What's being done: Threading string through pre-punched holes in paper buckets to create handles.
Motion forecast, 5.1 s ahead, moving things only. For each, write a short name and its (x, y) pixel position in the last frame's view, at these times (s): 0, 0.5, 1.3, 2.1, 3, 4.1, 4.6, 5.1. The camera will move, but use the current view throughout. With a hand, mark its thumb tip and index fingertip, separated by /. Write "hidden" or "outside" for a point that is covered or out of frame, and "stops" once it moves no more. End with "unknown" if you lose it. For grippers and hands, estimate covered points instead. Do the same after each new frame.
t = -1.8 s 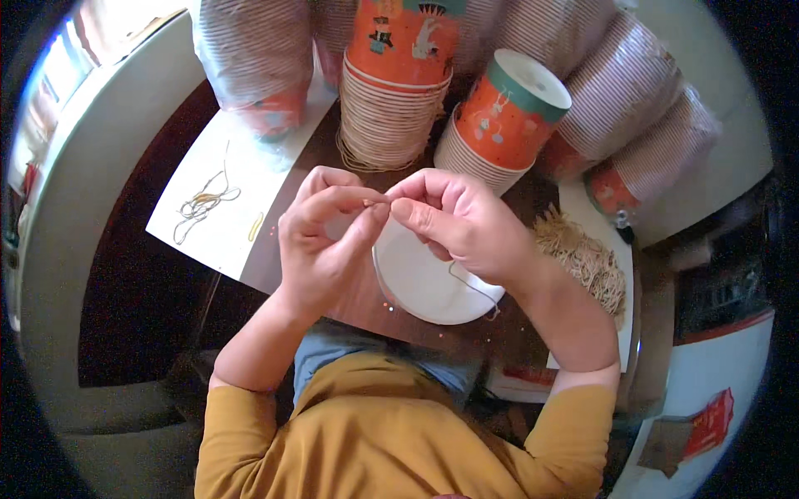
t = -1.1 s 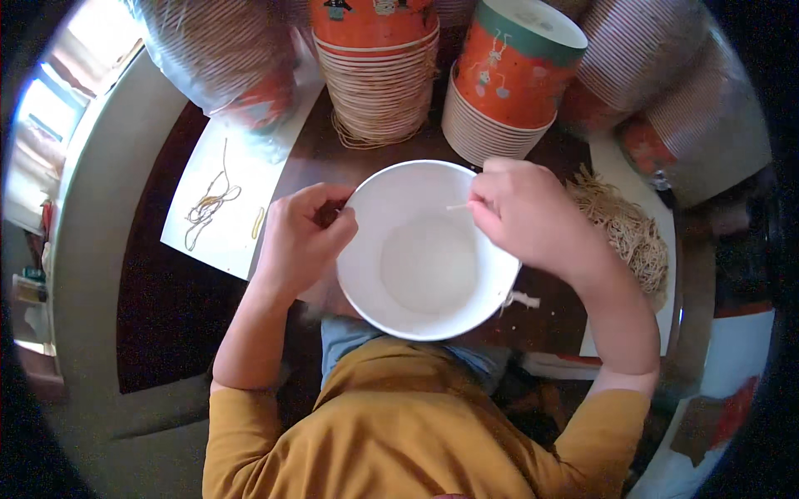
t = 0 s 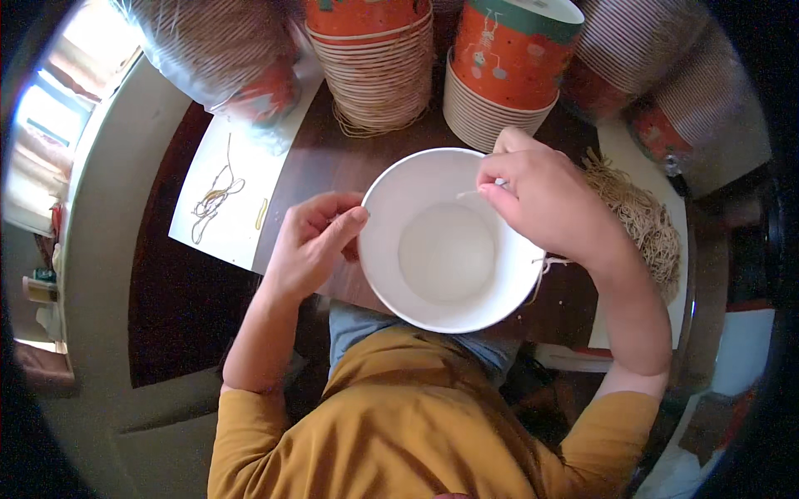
orange and green paper bucket: (451, 241) (457, 233) (463, 234) (470, 234) (452, 196) (463, 210) (452, 191) (350, 164)
beige piece of string: (469, 193) (398, 223) (524, 213) (394, 242) (429, 264) (487, 204) (400, 257) (339, 220)
left hand: (357, 205)/(369, 208) (366, 242)/(370, 227) (368, 246)/(370, 228) (364, 250)/(369, 229) (392, 261)/(412, 250) (391, 280)/(385, 272) (386, 267)/(380, 266) (352, 245)/(345, 241)
right hand: (491, 187)/(494, 187) (425, 217)/(431, 222) (405, 227)/(406, 228) (411, 238)/(414, 237) (466, 290)/(471, 269) (423, 288)/(428, 277) (420, 283)/(419, 264) (374, 244)/(356, 241)

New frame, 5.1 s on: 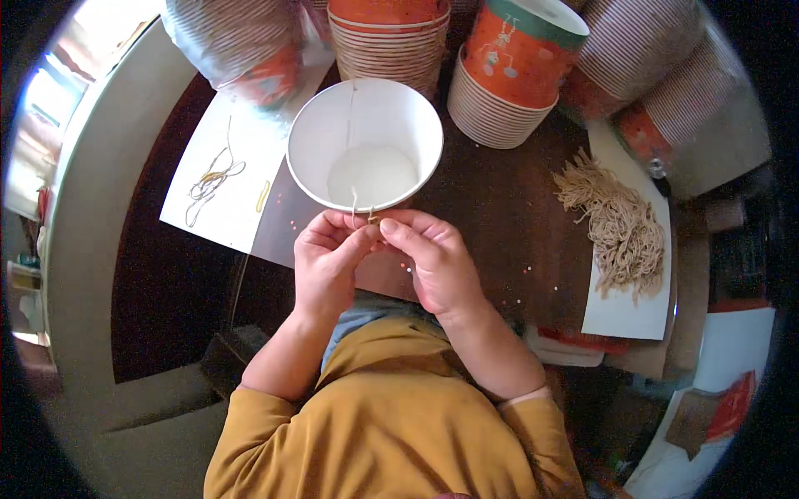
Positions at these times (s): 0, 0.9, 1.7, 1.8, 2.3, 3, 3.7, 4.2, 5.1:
orange and green paper bucket: (366, 147) (365, 148) (361, 140) (363, 137) (390, 161) (350, 147) (277, 28) outside outside
beige piece of string: (355, 200) (374, 186) (336, 157) (349, 178) (386, 171) (334, 123) hidden hidden hidden
orange and green paper bucket: (522, 51) (522, 51) (522, 51) (522, 51) (522, 51) (522, 51) (522, 51) (522, 51) (537, 18)
left hand: (366, 226)/(359, 222) (375, 236)/(375, 225) (364, 232)/(367, 230) (361, 230)/(365, 228) (375, 249)/(369, 244) (266, 259)/(275, 263) (181, 100)/(227, 31) outside (392, 73)/(345, 17)
right hand: (390, 224)/(371, 221) (400, 215)/(383, 212) (402, 207)/(411, 195) (406, 216)/(417, 196) (365, 251)/(372, 235) (448, 121)/(461, 76) (492, 11)/outside outside (551, 5)/outside

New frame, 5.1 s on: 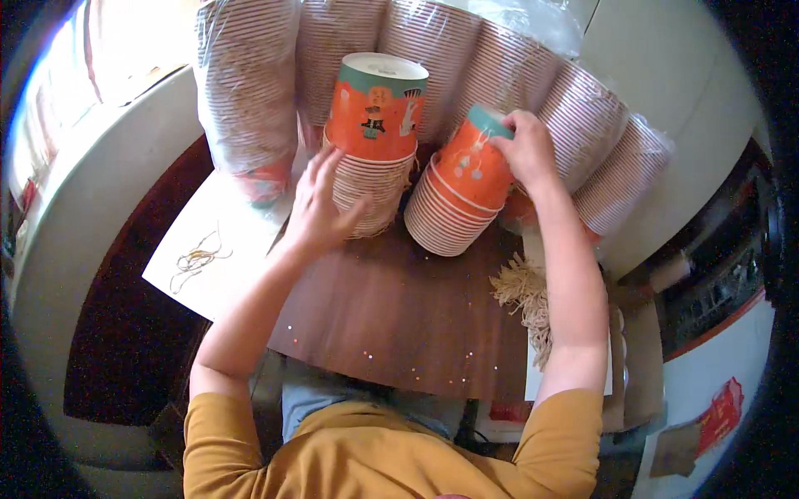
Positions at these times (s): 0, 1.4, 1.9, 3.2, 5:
orange and green paper bucket: (478, 158) (417, 297) stops
left hand: (367, 199)/(340, 147) (367, 339)/(380, 313) (399, 316)/(412, 291) (501, 242)/(496, 222) (540, 293)/(534, 289)
right hand: (493, 140)/(505, 125) (529, 280)/(526, 273) (529, 275)/(527, 266) (533, 227)/(530, 226) unknown

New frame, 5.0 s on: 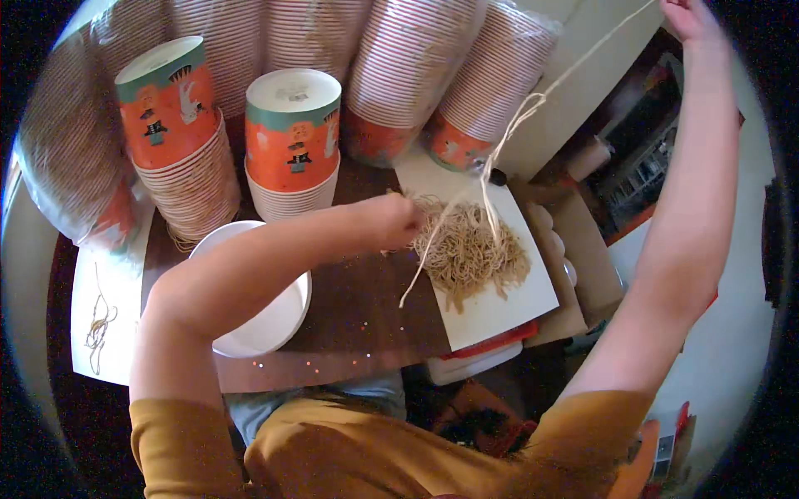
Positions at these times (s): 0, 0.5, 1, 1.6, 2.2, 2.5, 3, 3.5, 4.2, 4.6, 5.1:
beige piece of string: hidden (548, 96) (420, 171) (262, 282) (213, 282) (219, 279) (215, 280) (215, 283) (213, 279) (316, 261) (317, 260)
left hand: (423, 230)/(418, 225) (511, 186)/(493, 202) (411, 206)/(418, 171) (250, 313)/(247, 277) (198, 286)/(200, 276) (196, 291)/(198, 277) (200, 289)/(204, 275) stops

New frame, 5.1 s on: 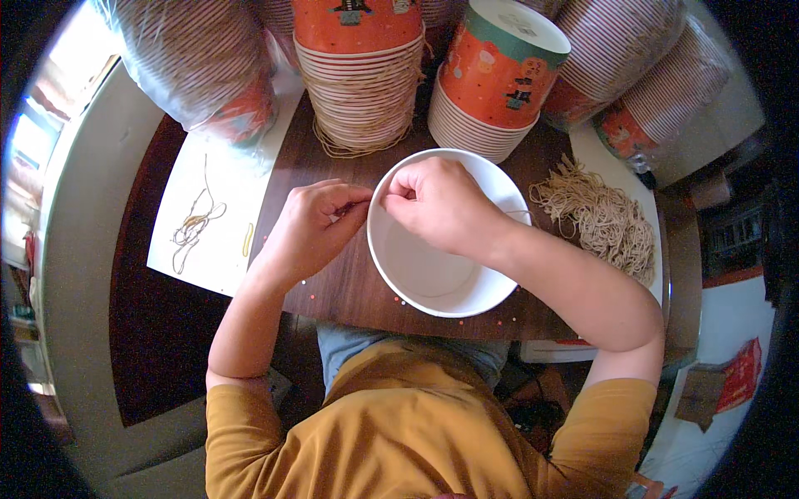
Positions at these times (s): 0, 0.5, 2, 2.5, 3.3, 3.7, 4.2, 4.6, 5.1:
orange and green paper bucket: (448, 237) (440, 237) (445, 195) (447, 195) (399, 164) (398, 164) (392, 169) (377, 167) (376, 176)
beige piece of string: (517, 211) (378, 219) (362, 225) (370, 230) (422, 250) (409, 234) (404, 239) (401, 287) (378, 283)
left hand: (364, 210)/(370, 195) (356, 227)/(356, 220) (328, 231)/(332, 231) (388, 237)/(378, 202) (405, 249)/(408, 241) (389, 241)/(398, 238) (397, 239)/(395, 236) (372, 232)/(363, 224) (355, 238)/(349, 223)
right hand: (389, 201)/(400, 211) (402, 232)/(393, 209) (434, 278)/(442, 264) (449, 272)/(456, 254) (432, 265)/(417, 245) (421, 261)/(424, 251) (413, 251)/(409, 236) (378, 219)/(363, 199) (377, 235)/(355, 219)

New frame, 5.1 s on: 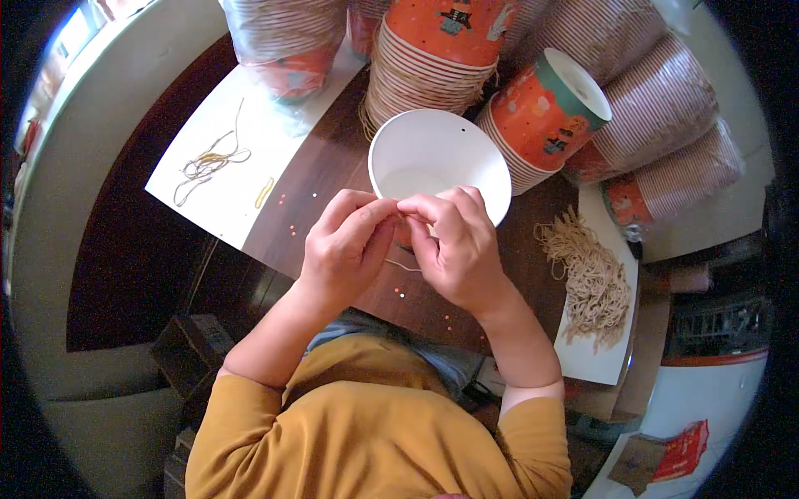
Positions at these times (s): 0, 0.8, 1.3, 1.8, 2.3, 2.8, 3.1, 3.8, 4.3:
orange and green paper bucket: (438, 167) (424, 169) (420, 169) stops
beige piece of string: (402, 264) (406, 268) (401, 267) (380, 235) (374, 235) (372, 232) (383, 229) (383, 223) (391, 233)
left hand: (389, 218)/(391, 203) (384, 228)/(389, 220) (381, 242)/(385, 229) (365, 238)/(366, 234) (366, 252)/(368, 255) (359, 239)/(366, 229) (366, 236)/(373, 237) (365, 217)/(372, 226) (372, 223)/(385, 216)
right hand: (413, 221)/(404, 199) (414, 233)/(413, 226) (410, 237)/(408, 229) (405, 240)/(403, 225) (394, 231)/(385, 215) (395, 228)/(394, 220) (403, 230)/(401, 219) (405, 227)/(409, 225) (413, 245)/(421, 241)

